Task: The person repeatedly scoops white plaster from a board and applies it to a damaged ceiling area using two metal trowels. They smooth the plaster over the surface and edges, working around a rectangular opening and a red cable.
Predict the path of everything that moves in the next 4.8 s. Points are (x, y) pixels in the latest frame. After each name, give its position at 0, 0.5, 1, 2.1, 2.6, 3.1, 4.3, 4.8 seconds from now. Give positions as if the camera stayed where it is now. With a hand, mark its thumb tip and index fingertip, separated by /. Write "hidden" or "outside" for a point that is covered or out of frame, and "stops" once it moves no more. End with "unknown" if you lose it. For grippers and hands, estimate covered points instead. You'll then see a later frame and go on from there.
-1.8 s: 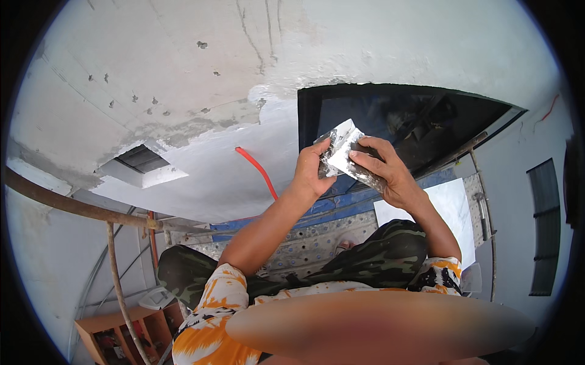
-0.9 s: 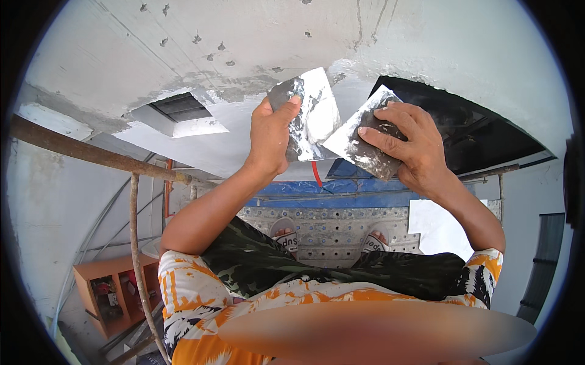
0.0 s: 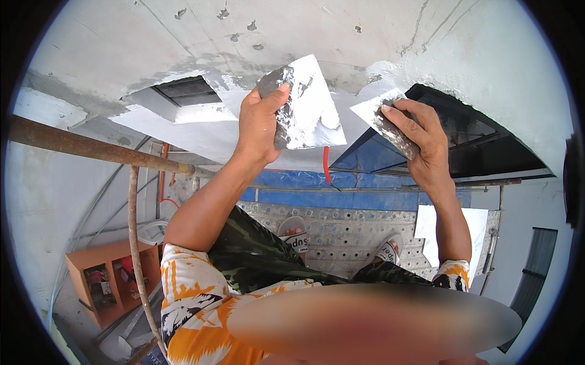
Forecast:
wide metal scraper loaded with plaster: (303, 105) (281, 102) (271, 112) (262, 110) (264, 110) (263, 108) (263, 111) (306, 125)
smaller plaster-smeared metal scraper: (388, 121) (360, 147) (421, 83) (437, 80) (440, 84) (409, 98) (418, 110) (368, 160)
left hand: (287, 86)/(295, 82) (268, 86)/(276, 82) (259, 91)/(264, 84) (249, 92)/(254, 83) (251, 90)/(256, 81) (250, 89)/(254, 81) (251, 92)/(257, 86) (302, 119)/(309, 116)
right hand: (395, 142)/(382, 124) (370, 156)/(360, 142) (404, 82)/(429, 85) (420, 81)/(447, 80) (423, 83)/(452, 86) (398, 102)/(414, 94) (427, 109)/(422, 98) (372, 159)/(369, 144)

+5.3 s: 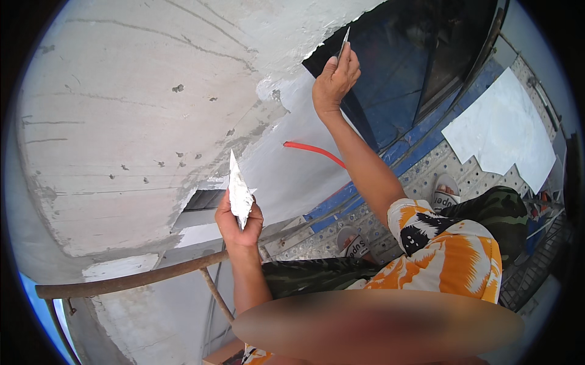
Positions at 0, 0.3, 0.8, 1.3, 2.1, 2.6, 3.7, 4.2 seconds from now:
wide metal scraper loaded with plaster: (239, 190) (236, 194) (236, 193) (218, 204) (224, 202) (230, 199) (234, 192) (243, 182)
smaller plaster-smeared metal scraper: (344, 46) (266, 71) (260, 184) (324, 91) (336, 68) (328, 75) (288, 131) (277, 166)
left hand: (228, 191)/(234, 180) (225, 193)/(230, 187) (223, 192)/(228, 185) (209, 204)/(214, 197) (215, 200)/(221, 196) (216, 197)/(225, 191) (207, 189)/(213, 181) (226, 176)/(228, 169)
right hand: (328, 61)/(343, 44) (256, 84)/(268, 59) (277, 185)/(258, 181) (329, 79)/(321, 76) (341, 55)/(333, 50) (322, 85)/(331, 70) (304, 137)/(282, 137) (304, 161)/(280, 178)

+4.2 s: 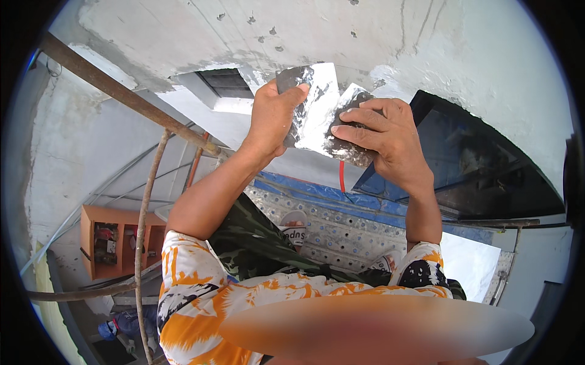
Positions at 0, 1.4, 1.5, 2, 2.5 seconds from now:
wide metal scraper loaded with plaster: (309, 105) (311, 94) (305, 94) (277, 96) (261, 100)
smaller plaster-smeared metal scraper: (352, 126) (367, 120) (351, 134) (464, 111) (468, 118)
left hand: (304, 87)/(310, 84) (302, 76)/(307, 76) (299, 75)/(303, 76) (269, 79)/(273, 74) (252, 84)/(257, 78)
right hand: (370, 145)/(346, 136) (375, 129)/(361, 112) (372, 149)/(351, 135) (450, 110)/(464, 115) (453, 114)/(473, 113)

